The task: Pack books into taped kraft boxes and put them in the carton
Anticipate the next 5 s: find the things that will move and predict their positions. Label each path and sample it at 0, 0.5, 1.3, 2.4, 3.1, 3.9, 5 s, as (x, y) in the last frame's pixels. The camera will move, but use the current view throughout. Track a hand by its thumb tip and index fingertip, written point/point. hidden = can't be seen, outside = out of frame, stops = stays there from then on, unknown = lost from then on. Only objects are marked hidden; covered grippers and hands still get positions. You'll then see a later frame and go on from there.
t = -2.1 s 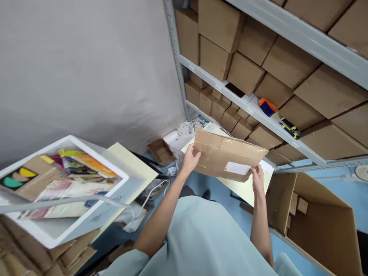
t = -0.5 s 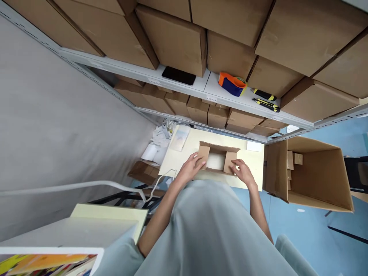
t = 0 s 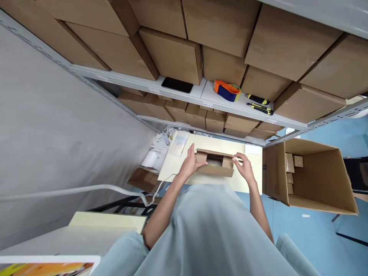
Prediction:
orange and blue tape dispenser: (227, 90) (227, 90) (227, 90) (220, 124) (222, 152) (232, 156) (214, 185)
left hand: (207, 161)/(199, 146) (206, 158)/(206, 153) (203, 136)/(209, 131) (206, 140)/(209, 136) (203, 151)/(208, 142) (211, 161)/(215, 153) (199, 175)/(200, 179)
right hand: (234, 158)/(233, 156) (232, 164)/(232, 162) (227, 128)/(231, 125) (210, 138)/(212, 131) (222, 164)/(220, 162) (236, 167)/(234, 167) (214, 191)/(222, 192)

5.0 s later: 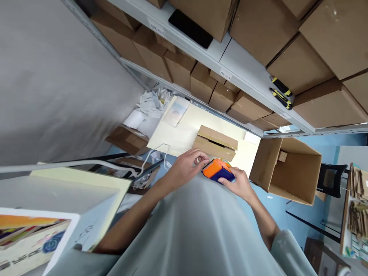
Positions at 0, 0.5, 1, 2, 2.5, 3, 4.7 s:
orange and blue tape dispenser: (219, 170) (224, 161) (220, 145) (220, 145) (236, 149) (258, 155) hidden
left hand: (207, 158)/(206, 162) (179, 138)/(178, 141) (187, 131)/(186, 133) (207, 156)/(210, 129) (207, 152)/(209, 129) (212, 153)/(209, 129) (211, 155)/(210, 130)
right hand: (218, 177)/(224, 178) (224, 164)/(234, 169) (218, 148)/(230, 153) (217, 145)/(230, 152) (229, 150)/(239, 156) (256, 158)/(259, 162) unknown

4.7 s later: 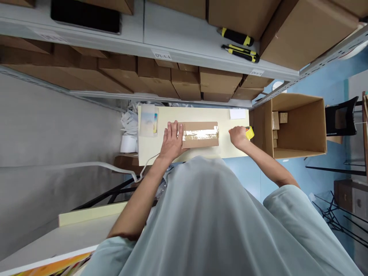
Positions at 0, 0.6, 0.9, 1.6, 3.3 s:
orange and blue tape dispenser: hidden (199, 50) (175, 21) (187, 28) (187, 28)
left hand: (195, 148)/(181, 124) (211, 103)/(202, 68) (195, 85)/(189, 55) (169, 139)/(160, 132) (181, 133)/(183, 126)

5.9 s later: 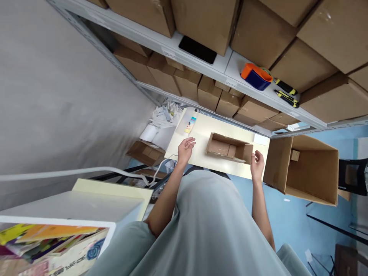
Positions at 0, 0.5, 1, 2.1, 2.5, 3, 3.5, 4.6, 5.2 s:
small book in translucent sleeve: (188, 123) (188, 123) (188, 120) (203, 131) (229, 143) (239, 147) (239, 149) (224, 151) (228, 152)
left hand: (193, 143)/(192, 139) (173, 129)/(171, 123) (181, 124)/(181, 119) (200, 127)/(202, 128) (231, 142)/(227, 143) (242, 149)/(238, 137) (236, 149)/(238, 149) (216, 154)/(220, 150) (215, 159)/(213, 144)
right hand: (253, 153)/(254, 150) (192, 125)/(194, 122) (186, 126)/(187, 124) (213, 131)/(214, 132) (240, 146)/(236, 145) (245, 152)/(245, 153) (248, 153)/(242, 150) (232, 149)/(231, 147) (245, 152)/(250, 146)

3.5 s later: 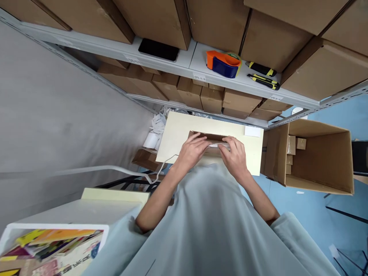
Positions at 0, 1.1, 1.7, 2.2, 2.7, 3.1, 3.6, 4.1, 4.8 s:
orange and blue tape dispenser: (223, 64) (223, 64) (223, 64) (223, 64) (223, 64) (223, 64) (219, 63) (217, 63) (211, 129)
left hand: (209, 145)/(213, 145) (200, 153)/(205, 148) (197, 158)/(193, 143) (206, 161)/(201, 148) (198, 146)/(199, 142) (195, 144)/(198, 140) (203, 89)/(209, 85) (193, 91)/(199, 90) (196, 142)/(196, 140)
right hand: (221, 148)/(216, 145) (215, 146)/(216, 143) (227, 147)/(234, 140) (221, 143)/(224, 136) (227, 150)/(225, 148) unknown

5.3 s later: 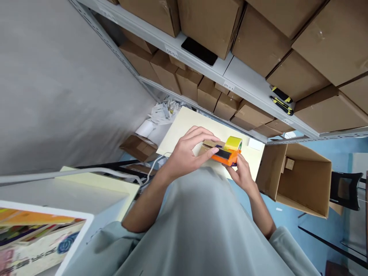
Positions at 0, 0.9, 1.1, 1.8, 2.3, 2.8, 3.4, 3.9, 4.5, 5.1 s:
small kraft cardboard box: (212, 149) (212, 149) (212, 149) (212, 149) (216, 148) (219, 151) (220, 151) (219, 151) (219, 151) (224, 151)
orange and blue tape dispenser: (227, 152) (229, 171) (227, 157) (224, 152) (224, 151) (222, 153) (221, 153) (252, 164) (240, 161) (248, 148)
left hand: (218, 147)/(219, 141) (191, 151)/(191, 153) (195, 142)/(194, 144) (201, 142)/(200, 145) (201, 146)/(203, 144) (208, 148)/(204, 140) (207, 145)/(204, 139) (206, 145)/(202, 138) (207, 145)/(202, 139) (228, 140)/(234, 133)
right hand: (224, 164)/(224, 161) (228, 179)/(232, 179) (224, 160)/(233, 163) (218, 152)/(228, 155) (218, 151)/(228, 155) (217, 153)/(227, 156) (217, 156)/(226, 157) (250, 165)/(256, 168) (239, 163)/(242, 163) (248, 150)/(251, 153)

